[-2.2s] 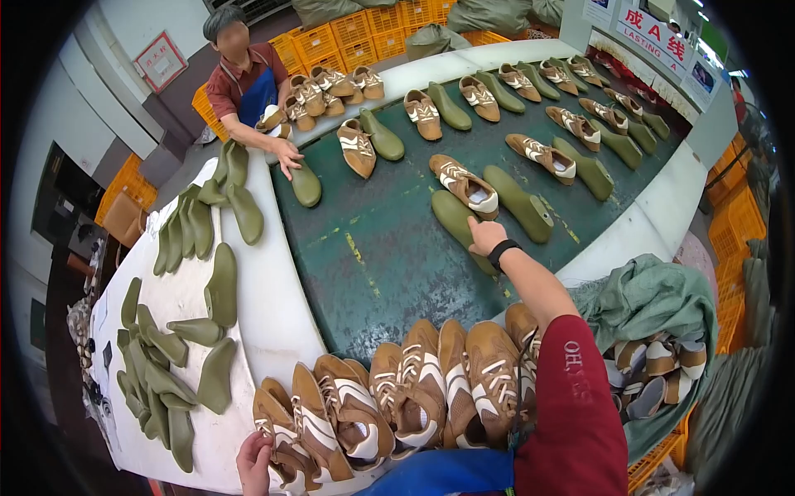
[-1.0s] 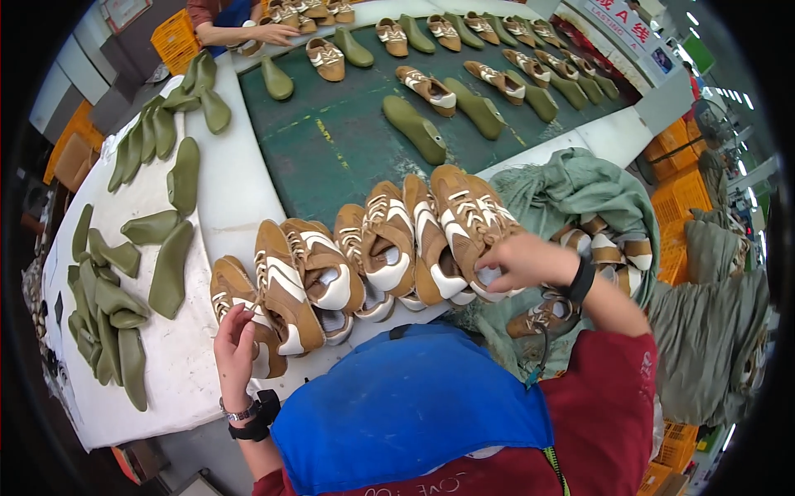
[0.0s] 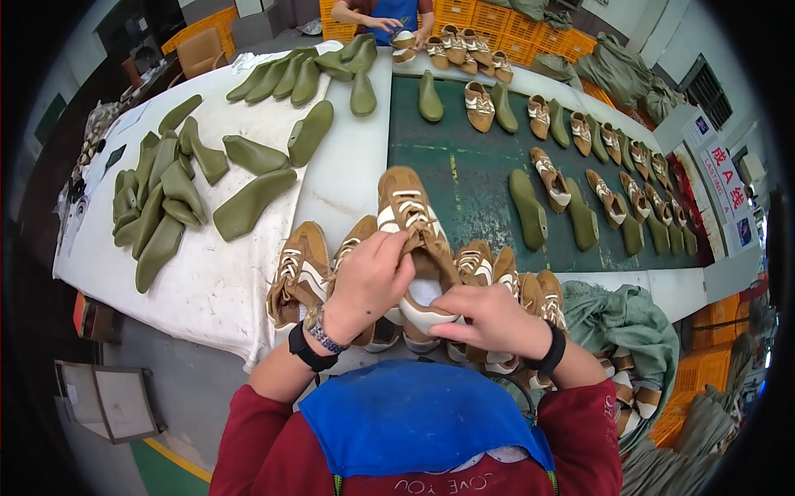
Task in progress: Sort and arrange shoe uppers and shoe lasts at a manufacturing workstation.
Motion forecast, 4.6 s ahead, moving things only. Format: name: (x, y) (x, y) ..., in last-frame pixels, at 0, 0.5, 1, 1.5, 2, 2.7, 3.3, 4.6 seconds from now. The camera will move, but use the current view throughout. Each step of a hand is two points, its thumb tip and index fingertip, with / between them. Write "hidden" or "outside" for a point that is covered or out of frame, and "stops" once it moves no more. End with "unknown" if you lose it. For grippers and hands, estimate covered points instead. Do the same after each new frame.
green shoe last: (528, 208) (528, 208) (528, 208) (528, 208) (528, 208) (528, 208) (544, 209) (550, 209)
brown and white shoe upper: (416, 248) (436, 267) (451, 251) (341, 241) (331, 161) (505, 182) (515, 172) (515, 172)
green shoe last: (252, 205) (252, 205) (252, 205) (252, 205) (252, 205) (252, 205) (252, 205) (298, 211)
left hand: (404, 259)/(404, 237) (428, 287)/(430, 272) (434, 282)/(458, 272) (329, 288)/(327, 271) (320, 349)/(290, 331) (275, 393)/(263, 375) (241, 307)/(236, 289) (284, 223)/(292, 219)
right hand: (438, 331)/(438, 310) (471, 291)/(464, 279) (496, 271)/(504, 256) (394, 332)/(376, 317) (367, 188)/(357, 172) (513, 192)/(516, 182) (547, 202)/(539, 189) (535, 458)/(536, 453)

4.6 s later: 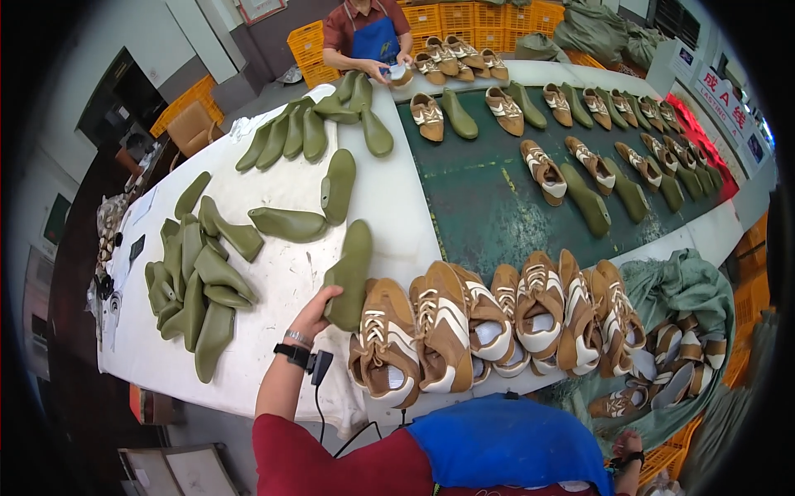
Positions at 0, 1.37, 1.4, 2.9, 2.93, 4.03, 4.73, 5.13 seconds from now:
green shoe last: (350, 273) (371, 174) stops
green shoe last: (338, 186) (433, 218) (443, 215) hidden hidden (517, 191) stops
brown and white shoe upper: hidden hidden hidden (543, 261) (546, 257) (566, 306) (556, 291) (510, 279)
left hand: (341, 289)/(346, 282) (408, 242)/(419, 228) (423, 232)/(432, 219) (582, 325)/(599, 268) (577, 322)/(594, 269) (585, 337)/(590, 327) (568, 342)/(586, 336) (522, 320)/(537, 308)
right hand: (624, 438)/(624, 434) (573, 448)/(572, 446) (572, 449)/(571, 447) (559, 380)/(570, 371) (564, 376)/(576, 365) (604, 355)/(611, 333) (596, 353)/(606, 335) (569, 369)/(580, 343)

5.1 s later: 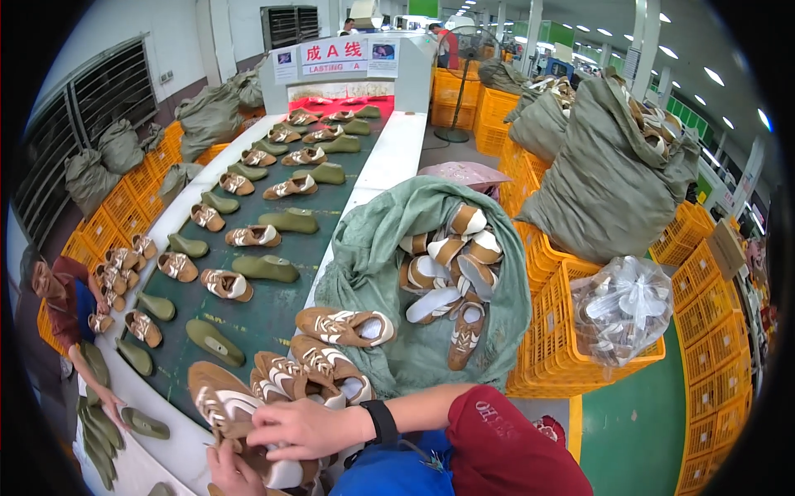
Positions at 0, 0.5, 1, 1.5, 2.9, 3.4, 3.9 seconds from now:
green shoe last: (215, 342) (215, 342) (217, 332) (227, 313) stops
brown and white shoe upper: (238, 415) (226, 360) (193, 334) stops
green shoe last: outside outside outside outside outside (209, 388) (216, 394)
left hand: (235, 451)/(232, 437) outside/(210, 484) outside outside outside (212, 390)/(203, 383) (221, 411)/(207, 399)
right hand: (279, 455)/(257, 438) (231, 379)/(220, 367) (212, 352)/(202, 353) (295, 295)/(282, 291) (497, 378)/(494, 378) (513, 398)/(510, 397) (501, 395)/(504, 397)

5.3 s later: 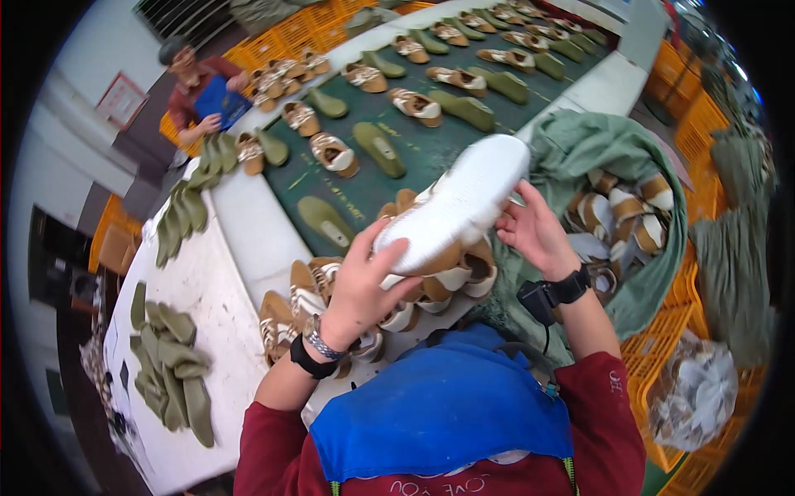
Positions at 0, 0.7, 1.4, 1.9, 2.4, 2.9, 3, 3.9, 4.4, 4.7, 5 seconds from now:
brown and white shoe upper: (450, 208) (355, 212) (240, 196) (204, 220) stops
brown and white shoe upper: hidden hidden hidden (642, 236) (599, 226) (398, 207) (374, 211) (345, 220) (338, 239) (336, 245) (339, 249)
left hand: (401, 275)/(396, 243) (337, 238)/(327, 199) (240, 228)/(229, 213) (325, 294)/(327, 270) (376, 315)/(383, 288) (411, 273)/(369, 207) (378, 264)/(343, 210) (350, 286)/(348, 260) (354, 282)/(342, 278) (349, 282)/(342, 280) (346, 283)/(342, 278)
right hand: (524, 189)/(507, 182) (548, 226)/(543, 223) (604, 274)/(602, 275) (640, 235)/(651, 236) (577, 278)/(589, 274) (442, 319)/(457, 303) (415, 321)/(422, 300) (393, 280)/(396, 272) (372, 310)/(376, 279) (371, 300)/(373, 270) (374, 299)/(372, 278)

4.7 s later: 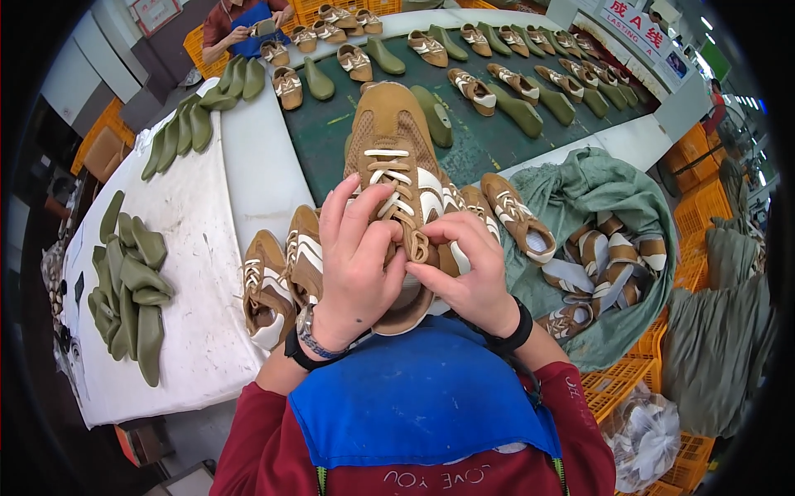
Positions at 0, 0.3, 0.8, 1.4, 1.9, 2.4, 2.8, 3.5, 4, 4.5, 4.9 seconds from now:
brown and white shoe upper: (394, 198) (396, 203) (400, 226) (401, 249) (398, 247) (388, 251) (393, 246) (387, 257) (387, 237) (395, 230) (405, 169)
left hand: (391, 242)/(391, 237) (387, 242)/(392, 235) (398, 249)/(402, 235) (417, 256)/(416, 248) (417, 253)/(419, 245) (386, 225)/(389, 214) (380, 255)/(381, 223) (395, 283)/(392, 245) (383, 253)/(396, 233) (389, 282)/(390, 289) (282, 268)/(270, 237)
right hand: (413, 266)/(429, 235) (416, 265)/(424, 243) (437, 235)/(423, 231) (430, 251)/(419, 231) (416, 267)/(413, 216) (395, 264)/(400, 262) (406, 253)/(400, 237) (412, 271)/(406, 234) (428, 245)/(424, 214) (448, 224)/(450, 193) (438, 153)/(426, 129)

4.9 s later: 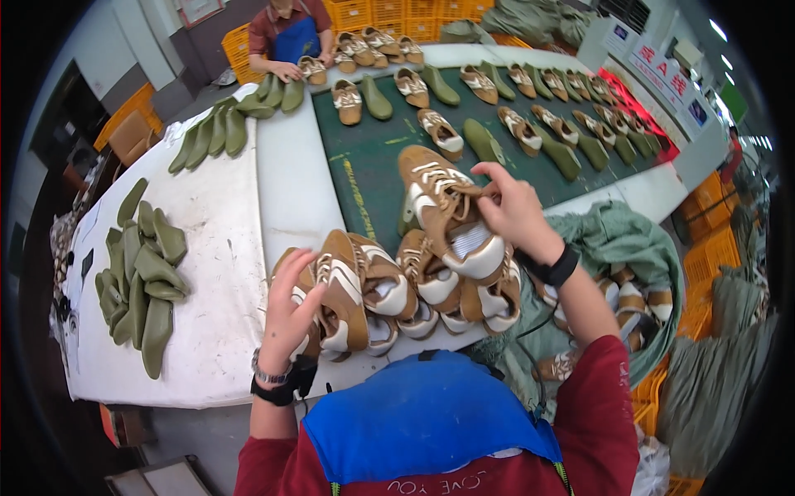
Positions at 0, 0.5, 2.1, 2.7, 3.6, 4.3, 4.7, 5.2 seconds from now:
brown and white shoe upper: (447, 208) (377, 151) stops
green shoe last: (169, 241) (169, 241) (169, 241) (149, 274) (218, 230) (250, 222) stops
green shoe last: (170, 234) (170, 234) (170, 234) (170, 234) (170, 234) (183, 233) (208, 169) (233, 175)
left hand: (322, 289)/(313, 258) (259, 349)/(251, 338) (236, 347)/(221, 335) (187, 279)/(182, 286) (225, 242)/(218, 249) (191, 232)/(188, 240) (194, 203)/(190, 198) (193, 298)/(182, 298)
right hand: (483, 198)/(475, 175) (392, 158)/(384, 143) (478, 170)/(469, 153) (610, 299)/(609, 295) (612, 349)/(615, 346) (628, 360)/(623, 366) (623, 298)/(623, 304) (594, 326)/(598, 326)

